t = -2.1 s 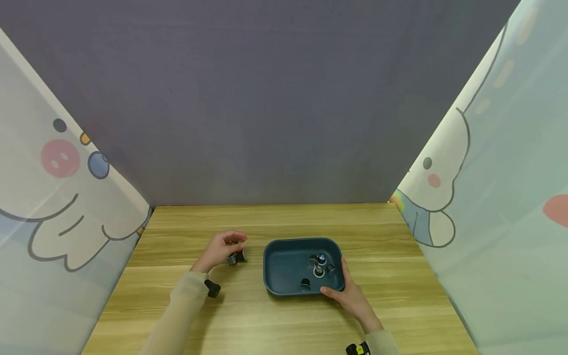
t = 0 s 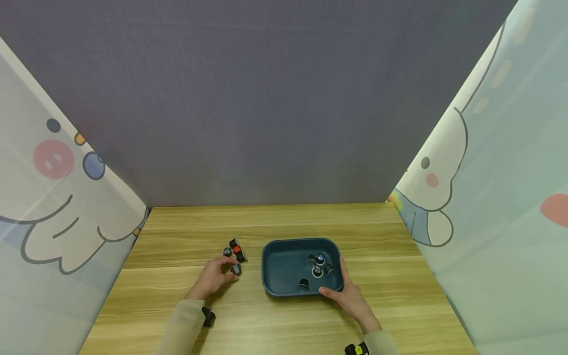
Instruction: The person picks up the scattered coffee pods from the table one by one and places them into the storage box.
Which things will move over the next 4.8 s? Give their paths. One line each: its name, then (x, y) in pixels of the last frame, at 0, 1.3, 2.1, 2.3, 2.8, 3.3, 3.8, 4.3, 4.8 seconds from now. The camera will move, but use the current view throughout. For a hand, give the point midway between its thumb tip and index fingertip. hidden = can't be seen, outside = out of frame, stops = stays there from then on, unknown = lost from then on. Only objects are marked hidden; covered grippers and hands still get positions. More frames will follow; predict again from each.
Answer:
silver-blue coffee pod: (236, 269) (236, 264) (239, 256) (241, 254) (246, 249) (257, 241) (273, 233) (288, 234) (296, 236)
left hand: (235, 277) (234, 272) (238, 264) (239, 261) (245, 256) (257, 247) (273, 239) (288, 239) (297, 243)

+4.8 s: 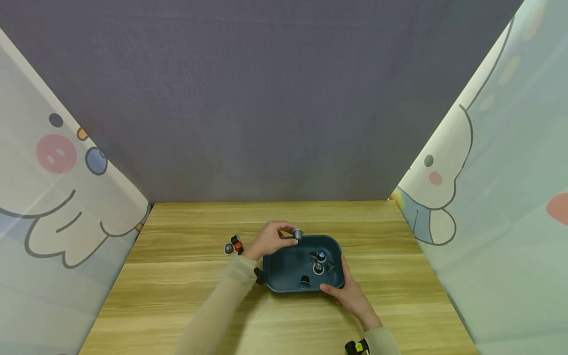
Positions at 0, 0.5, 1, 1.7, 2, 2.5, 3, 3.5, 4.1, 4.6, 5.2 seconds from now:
silver-blue coffee pod: (297, 234) (303, 237) (311, 241) (312, 253) (313, 258) (313, 261) (309, 268) stops
left hand: (298, 240) (304, 243) (312, 248) (313, 261) (313, 265) (313, 266) (314, 263) (314, 259) (309, 249) (289, 233) (245, 240)

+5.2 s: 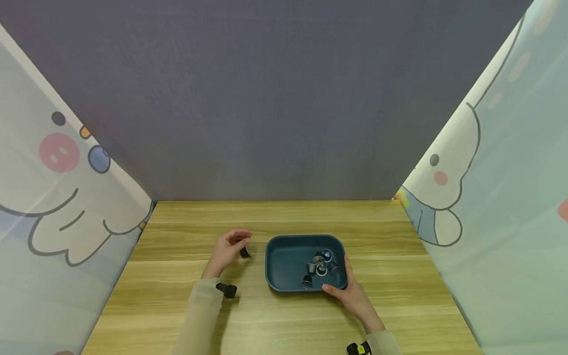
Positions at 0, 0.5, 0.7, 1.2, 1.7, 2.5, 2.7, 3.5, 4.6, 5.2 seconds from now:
black coffee pod: (245, 253) (245, 253) (246, 252) (245, 251) (245, 254) (247, 258) (248, 259) (248, 255) (248, 243) (258, 238)
left hand: (246, 240) (242, 253) (242, 255) (241, 254) (245, 257) (246, 263) (247, 263) (246, 260) (246, 247) (257, 241)

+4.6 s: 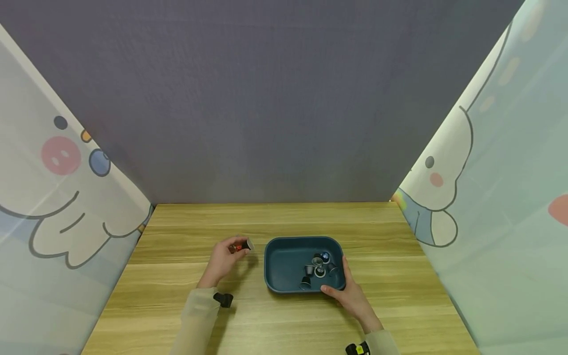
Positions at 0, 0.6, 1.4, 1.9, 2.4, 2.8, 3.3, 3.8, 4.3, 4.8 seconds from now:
black coffee pod: (247, 245) (257, 239) (281, 235) (296, 234) (306, 235) (307, 238) (308, 243) (309, 249) (308, 254) (308, 256)
left hand: (245, 249) (256, 242) (282, 239) (298, 237) (309, 239) (310, 241) (311, 247) (312, 254) (310, 261) (312, 263)

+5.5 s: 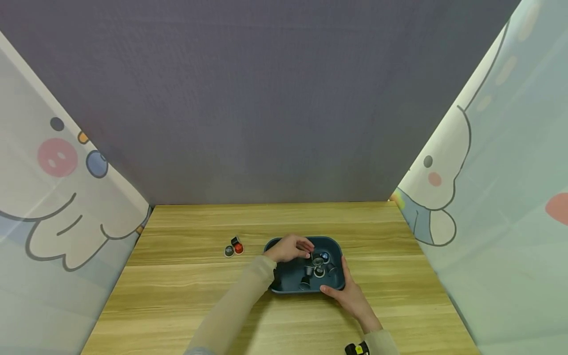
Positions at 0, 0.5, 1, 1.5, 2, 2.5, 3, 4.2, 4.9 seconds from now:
left hand: (312, 257) (313, 252) (308, 245) (298, 238) (281, 234) (263, 235) (245, 241) (241, 252) (246, 257)

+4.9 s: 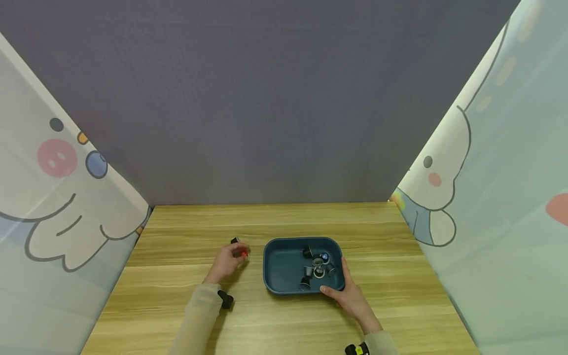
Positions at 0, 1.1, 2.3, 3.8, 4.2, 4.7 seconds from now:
red coffee pod: (244, 254) (248, 256) (251, 248) (265, 245) (275, 247) (286, 244)
left hand: (245, 257) (248, 262) (249, 252) (267, 249) (278, 252) (289, 250)

